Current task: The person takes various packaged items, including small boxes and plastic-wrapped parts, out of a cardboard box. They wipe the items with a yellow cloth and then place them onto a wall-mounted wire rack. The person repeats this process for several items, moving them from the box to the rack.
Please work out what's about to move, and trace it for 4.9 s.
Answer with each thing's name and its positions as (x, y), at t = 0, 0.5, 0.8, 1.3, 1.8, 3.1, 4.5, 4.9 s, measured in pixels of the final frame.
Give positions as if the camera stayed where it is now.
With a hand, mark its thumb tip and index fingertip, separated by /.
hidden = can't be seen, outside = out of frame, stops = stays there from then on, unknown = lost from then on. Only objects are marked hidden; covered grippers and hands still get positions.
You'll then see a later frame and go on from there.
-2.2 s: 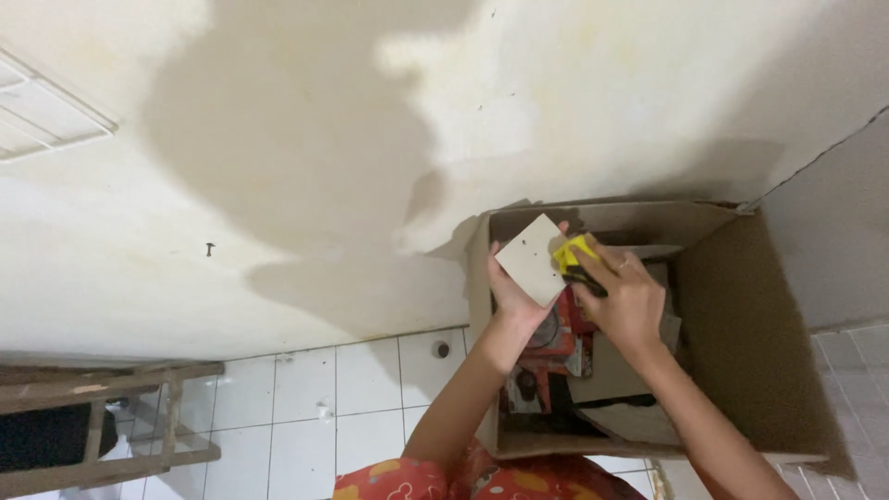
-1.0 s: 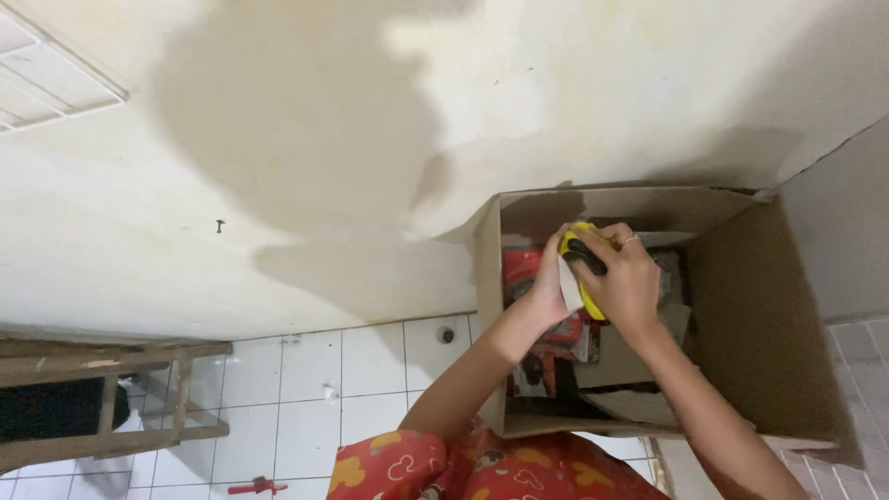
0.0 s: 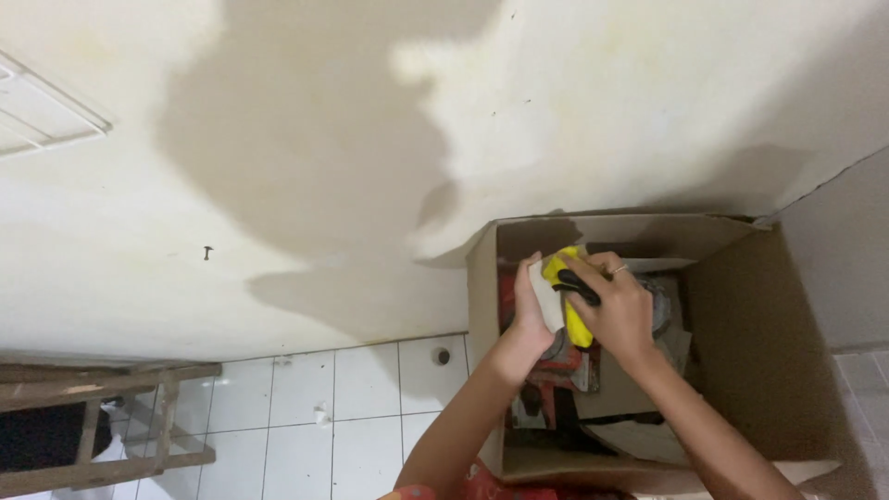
yellow and black cloth: (571, 292) (575, 290) (576, 325) (576, 325) (576, 325) (576, 325) (576, 325) (568, 293)
carded pack with silver part: (550, 290) (544, 277) (531, 275) (670, 384) outside outside hidden hidden
left hand: (539, 252)/(557, 258) (522, 260)/(546, 252) (506, 256)/(537, 230) (608, 395)/(613, 317) outside outside (570, 411)/(584, 410) (542, 312)/(558, 313)
right hand: (569, 293)/(563, 264) (576, 293)/(581, 261) (606, 312)/(609, 279) (714, 456)/(717, 420) outside outside (656, 473)/(635, 467) (550, 327)/(571, 301)

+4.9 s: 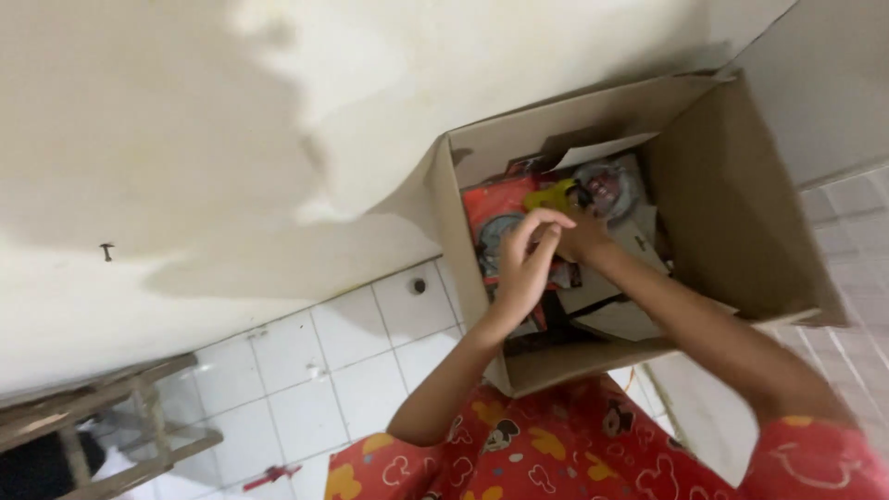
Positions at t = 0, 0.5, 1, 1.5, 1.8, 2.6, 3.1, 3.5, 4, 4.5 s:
yellow and black cloth: (556, 199) (616, 256) (628, 272) (626, 269) (631, 183) (542, 257) (556, 249) (562, 270) (550, 255) (511, 285)
carded pack with black part: (563, 274) (563, 274) (555, 262) (547, 244) (513, 237) (499, 240) (517, 227) (516, 228) (522, 231) (501, 215)
left hand: (554, 230)/(572, 227) (509, 230)/(524, 225) (496, 228)/(508, 224) (529, 245)/(545, 239) (497, 243)/(512, 238) (486, 238)/(499, 235) (495, 217)/(506, 216) (490, 217)/(512, 226) (496, 220)/(518, 235) (468, 221)/(486, 215)
right hand: (547, 240)/(561, 207) (594, 240)/(602, 242) (581, 250)/(582, 245) (601, 240)/(585, 224) (659, 179)/(671, 145) (559, 264)/(534, 250) (556, 239)/(540, 225) (556, 246)/(552, 239) (543, 237)/(540, 225) (504, 278)/(500, 268)

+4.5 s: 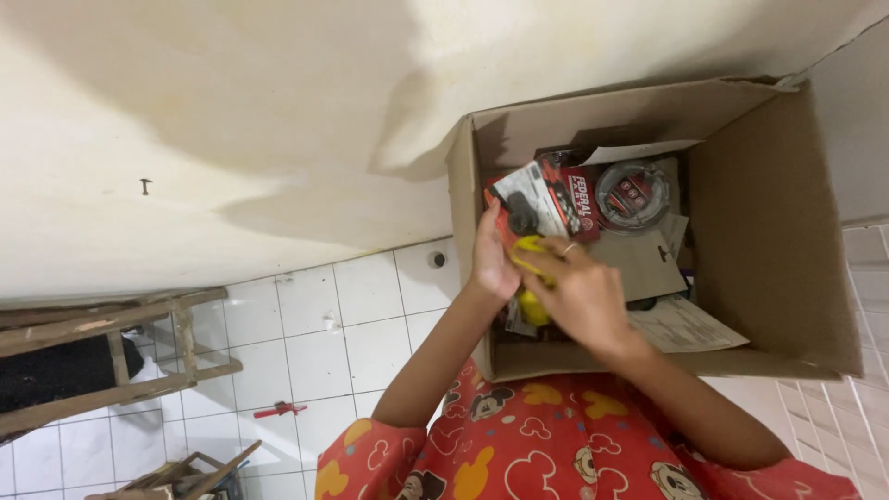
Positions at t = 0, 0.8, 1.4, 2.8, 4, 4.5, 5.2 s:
yellow and black cloth: (532, 278) (541, 257) (573, 259) (596, 258) (612, 255) (609, 261) (583, 270)
carded pack with black part: (532, 203) (543, 195) (543, 211) (562, 226) (578, 238) (581, 241) (572, 201)
left hand: (498, 203)/(518, 199) (518, 203)/(521, 190) (529, 207)/(550, 209) (558, 251)/(574, 230) (566, 249)/(576, 237) (566, 249)/(577, 232) (551, 230)/(559, 206)
right hand: (524, 270)/(523, 259) (530, 254)/(527, 245) (584, 221)/(588, 203) (586, 212)/(592, 200) (612, 212)/(618, 207) (609, 210)/(615, 204) (578, 246)/(575, 241)

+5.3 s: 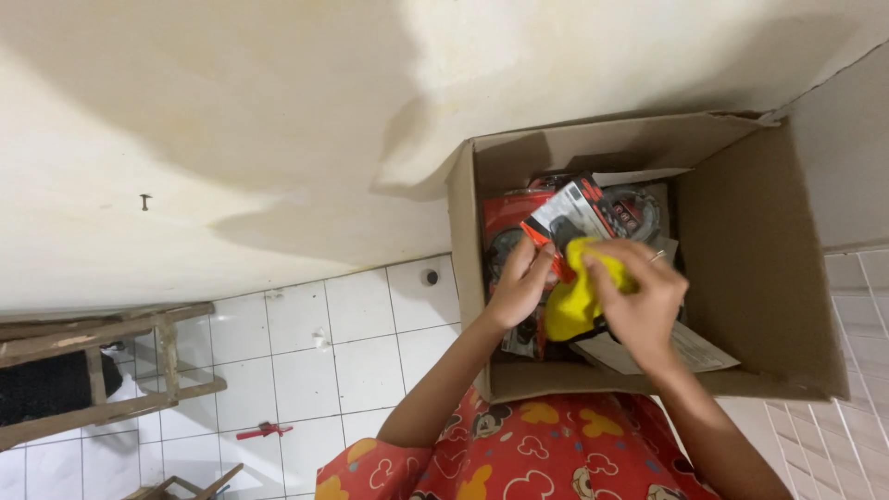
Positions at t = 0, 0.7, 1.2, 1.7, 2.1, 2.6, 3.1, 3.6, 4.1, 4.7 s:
yellow and black cloth: (579, 292) (568, 278) (576, 282) (573, 287) (596, 291) (589, 319) (569, 322) (551, 308) (561, 286) (553, 281)
carded pack with black part: (568, 224) (569, 233) (554, 252) (551, 280) (554, 249) (558, 240) (515, 241) (531, 246) (533, 252) (524, 260)
left hand: (550, 253)/(557, 228) (519, 208)/(550, 198) (549, 216)/(572, 239) (556, 232)/(570, 264) (531, 220)/(560, 221) (520, 215)/(534, 199) (466, 207)/(515, 186) (469, 224)/(538, 210) (491, 219)/(530, 215) (490, 231)/(524, 232)
right hand: (589, 252)/(587, 249) (552, 283)/(545, 281) (584, 250)/(581, 239) (568, 253)/(566, 245) (599, 266)/(600, 258) (598, 279)/(609, 264) (574, 288)/(580, 255) (556, 273)/(561, 264) (562, 239)/(572, 232) (544, 235)/(552, 225)

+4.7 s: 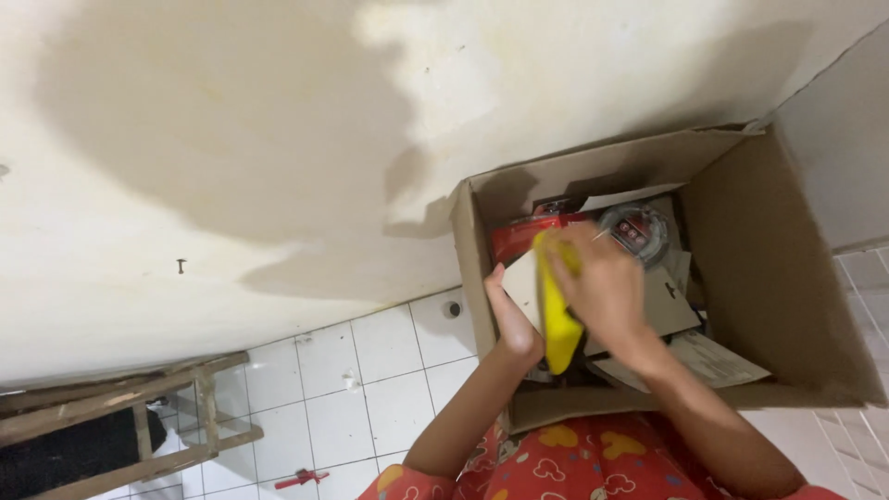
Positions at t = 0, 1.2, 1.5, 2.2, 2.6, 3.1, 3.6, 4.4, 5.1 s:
yellow and black cloth: (557, 303) (560, 309) (544, 290) (525, 332) (545, 302) (552, 289) (554, 280) (543, 317) (565, 271)
carded pack with black part: (531, 285) (527, 278) (523, 282) (537, 262) (513, 269) (520, 276) (525, 287) (543, 258) (539, 239)
left hand: (495, 260)/(528, 258) (490, 252)/(531, 250) (488, 254)/(535, 244) (481, 251)/(517, 226) (480, 256)/(504, 221) (476, 253)/(508, 219) (486, 241)/(526, 223) (495, 239)/(527, 216) (510, 216)/(536, 188)
right hand: (544, 260)/(550, 250) (549, 254)/(558, 247) (520, 265)/(518, 249) (506, 315)/(490, 300) (536, 283)/(528, 267) (540, 265)/(527, 255) (543, 251)/(528, 242) (528, 289)/(522, 273) (559, 246)/(548, 226)

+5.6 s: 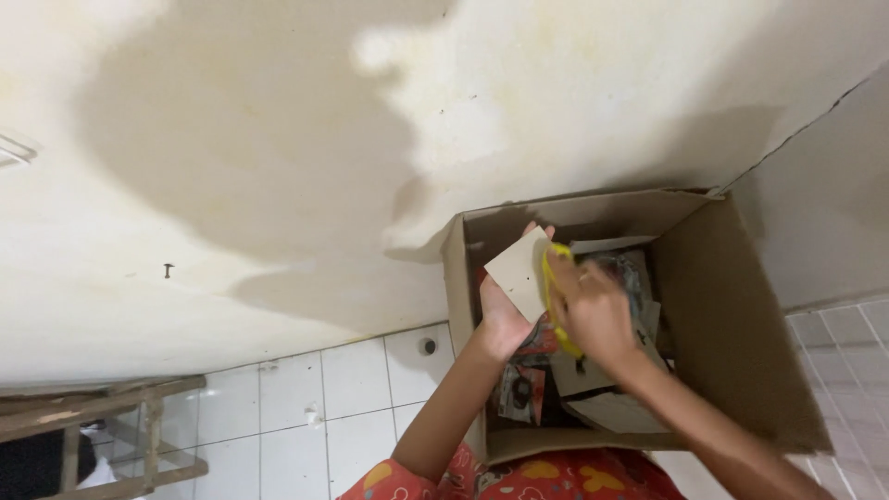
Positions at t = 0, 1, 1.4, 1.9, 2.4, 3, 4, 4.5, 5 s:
yellow and black cloth: (560, 299) (539, 334) (564, 311) (542, 319) (565, 279) (526, 300) (528, 291) (558, 303) (553, 328)
carded pack with black part: (524, 274) (543, 281) (536, 280) (535, 279) (529, 284) (555, 277) (549, 277) (528, 285) (533, 282)
left hand: (504, 255)/(528, 231) (478, 245)/(541, 243) (488, 258)/(534, 231) (489, 264)/(534, 233) (488, 265)/(530, 232) (505, 255)/(546, 257) (493, 237)/(552, 242) (480, 260)/(532, 234) (478, 258)/(527, 232)
right hand: (553, 281)/(548, 257) (538, 322)/(517, 296) (566, 342)/(541, 319) (559, 342)/(530, 325) (570, 303)/(539, 271) (547, 322)/(521, 256) (553, 314)/(533, 256) (572, 324)/(547, 269) (569, 337)/(541, 313)

